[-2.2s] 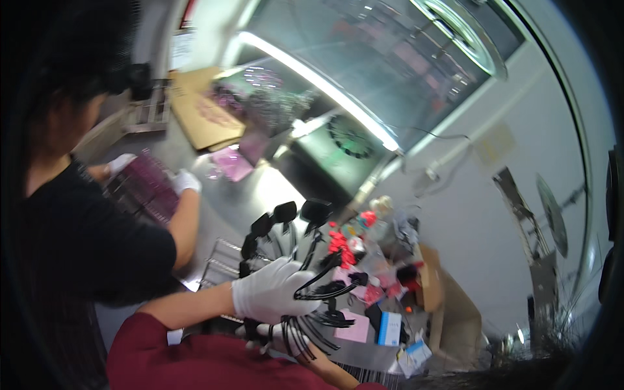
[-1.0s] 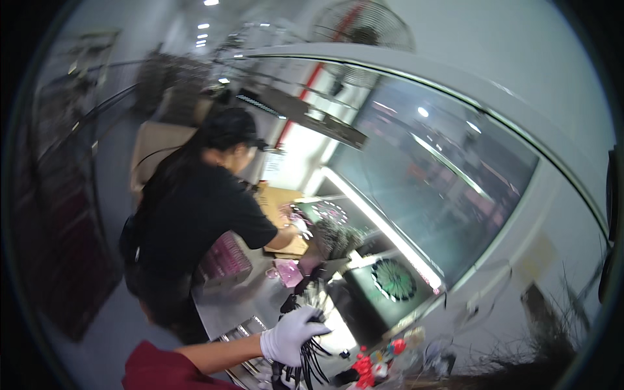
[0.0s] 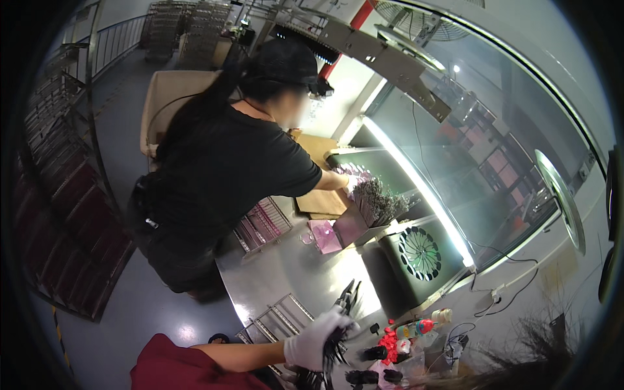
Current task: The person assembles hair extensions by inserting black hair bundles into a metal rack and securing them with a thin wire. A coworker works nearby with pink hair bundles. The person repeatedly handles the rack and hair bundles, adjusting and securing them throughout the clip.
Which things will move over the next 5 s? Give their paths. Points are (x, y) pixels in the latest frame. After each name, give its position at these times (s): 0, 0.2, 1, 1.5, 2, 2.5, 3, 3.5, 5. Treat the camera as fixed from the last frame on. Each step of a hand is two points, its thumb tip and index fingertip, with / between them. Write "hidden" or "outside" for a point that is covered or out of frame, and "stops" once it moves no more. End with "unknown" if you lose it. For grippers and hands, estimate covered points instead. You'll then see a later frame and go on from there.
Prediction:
black spoked plastic piece: (336, 331) (336, 357) (310, 279) (308, 299) (347, 309) (334, 313) (318, 319) (335, 323) hidden
stack of black pieces: hidden hidden hidden hidden (521, 309) (426, 349) (342, 361) hidden (284, 344)
left hand: (342, 358)/(356, 324) (344, 370)/(361, 342) (332, 292)/(328, 269) (316, 299)/(324, 289) (344, 318)/(357, 301) (349, 331)/(352, 311) (322, 318)/(333, 309) (349, 309)/(355, 311) (286, 356)/(292, 336)
right hand: (284, 378)/(292, 361) (280, 377)/(289, 361) (289, 340)/(291, 326) (310, 336)/(312, 327) (503, 304)/(511, 299) (325, 346)/(331, 332) (328, 359)/(333, 348) outside (285, 359)/(292, 336)

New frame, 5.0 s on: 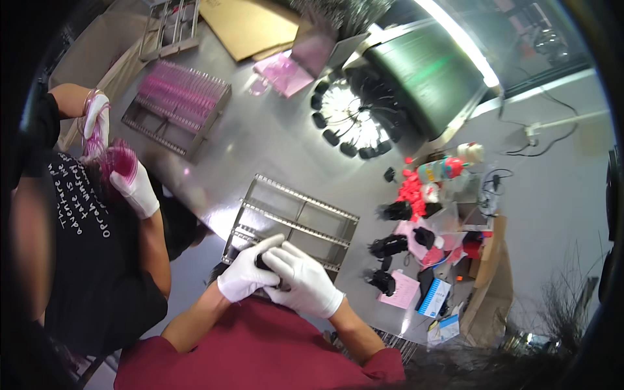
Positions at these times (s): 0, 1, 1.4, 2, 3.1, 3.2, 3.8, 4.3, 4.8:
stack of black pieces: (267, 263) (284, 195) (290, 194) (303, 201) (310, 203) (305, 200) (290, 193) (317, 194) (317, 194)
stack of black pieces: hidden hidden hidden hidden hidden hidden hidden (390, 283) (379, 272)
left hand: (276, 277)/(279, 237) (274, 255)/(270, 235) (282, 253)/(278, 226) (291, 197)/(293, 172) (279, 213)/(294, 189) (277, 215)/(292, 191) (250, 193)/(264, 174) (267, 201)/(286, 180) (279, 245)/(291, 240)
right hand: (272, 287)/(266, 257) (286, 206)/(298, 173) (314, 228)/(320, 200) (331, 211)/(333, 199) (338, 230)/(347, 203) (324, 227)/(328, 200) (322, 219)/(324, 198) (364, 234)/(375, 227) (380, 266)/(389, 267)

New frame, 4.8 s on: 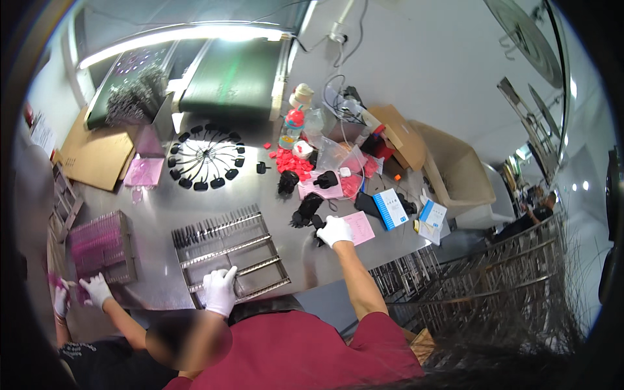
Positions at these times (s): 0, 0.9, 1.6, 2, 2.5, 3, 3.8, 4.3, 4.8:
stack of black pieces: (321, 234) (210, 283) (182, 264) (206, 256) (229, 249) (230, 244) (239, 245) (227, 246) (217, 247)
left hand: (233, 281)/(235, 270) (218, 273)/(210, 255) (209, 301)/(205, 291) (208, 303)/(205, 292) (226, 286)/(214, 271) (260, 261)/(241, 231) (227, 269)/(225, 247) (263, 251)/(267, 232) (261, 246)/(271, 233)
right hand: (319, 230)/(328, 225) (224, 294)/(200, 273) (183, 266)/(175, 258) (215, 262)/(202, 231) (248, 260)/(235, 234) (272, 242)/(265, 224) (280, 246)/(272, 222) (278, 249)/(271, 225) (326, 224)/(340, 223)

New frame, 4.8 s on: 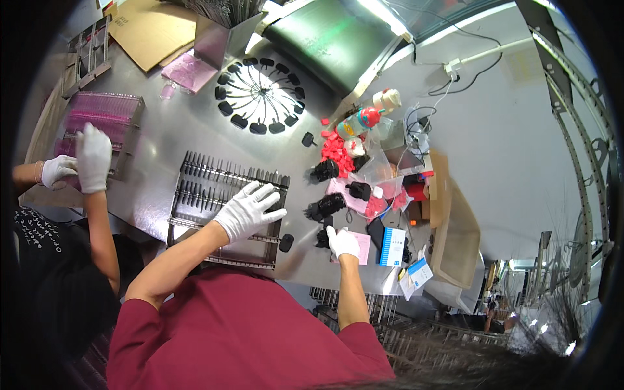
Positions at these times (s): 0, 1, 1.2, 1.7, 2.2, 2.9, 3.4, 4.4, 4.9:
metal slotted rack: (229, 212) (229, 212) (229, 212) (229, 212) (229, 212) (248, 225) (270, 248) (273, 246) (275, 247)
stack of black pieces: (222, 198) (220, 203) (218, 198) (254, 216) stops
thin metal wire: hidden hidden hidden hidden hidden (168, 181) (181, 152) (181, 187) (182, 186)
left hand: (266, 220)/(283, 212) (258, 224)/(269, 212) (245, 212)/(251, 203) (234, 105)/(236, 98) outside (150, 140)/(151, 138) (169, 126)/(169, 129) (158, 171)/(161, 172) (160, 170)/(163, 172)
right hand: (332, 228)/(343, 232) (328, 249)/(328, 222) (324, 250)/(320, 234) (312, 249)/(308, 239) (320, 247)/(323, 227) (259, 274)/(273, 283) (289, 297)/(299, 301) (296, 293)/(310, 297) (300, 291)/(312, 295)

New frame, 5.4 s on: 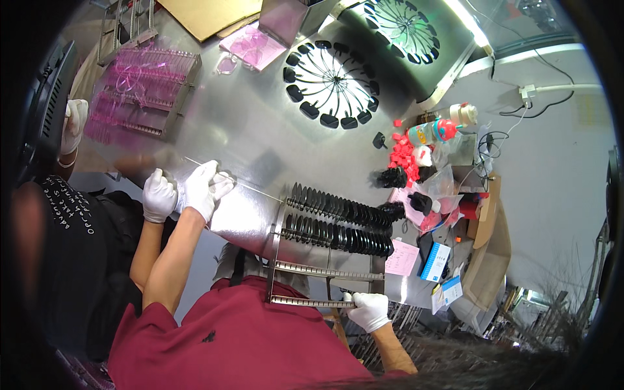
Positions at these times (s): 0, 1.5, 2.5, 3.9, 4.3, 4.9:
metal slotted rack: (331, 251) (327, 248) (326, 248) (298, 210) (303, 222) (317, 239)
left hand: (212, 165)/(216, 164) (213, 173)/(213, 167) (215, 173)/(217, 169) outside unknown
right hand: (346, 300)/(356, 305) (338, 295)/(350, 304) (339, 296)/(351, 304) (302, 267)/(307, 261) (296, 274)/(301, 271) (323, 291)/(333, 290)

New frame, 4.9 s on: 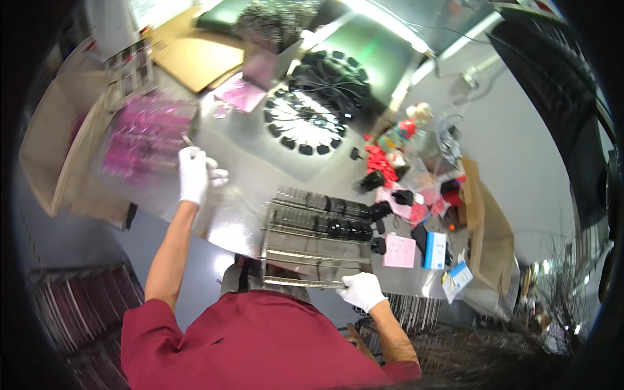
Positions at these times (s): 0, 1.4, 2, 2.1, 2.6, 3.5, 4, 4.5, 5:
metal slotted rack: (320, 239) (330, 233) (320, 235) (318, 236) (258, 197) (267, 206) (266, 208) (269, 207) (280, 207)
thin metal wire: (210, 166) (264, 216) hidden hidden hidden hidden hidden hidden hidden
left hand: (204, 152)/(203, 150) (252, 204)/(259, 202) (246, 210)/(249, 215) (249, 207)/(249, 211) (212, 177)/(215, 174) (221, 161)/(225, 159) (221, 165)/(223, 163) (225, 166)/(225, 162) (243, 175)/(242, 170)
right hand: (336, 289)/(346, 288) (351, 277)/(364, 274) (340, 280)/(352, 278) (336, 279)/(349, 278) (293, 227)/(301, 215) (303, 198)/(314, 183) (303, 198)/(314, 183) (309, 193)/(314, 180) (338, 110)/(347, 100)

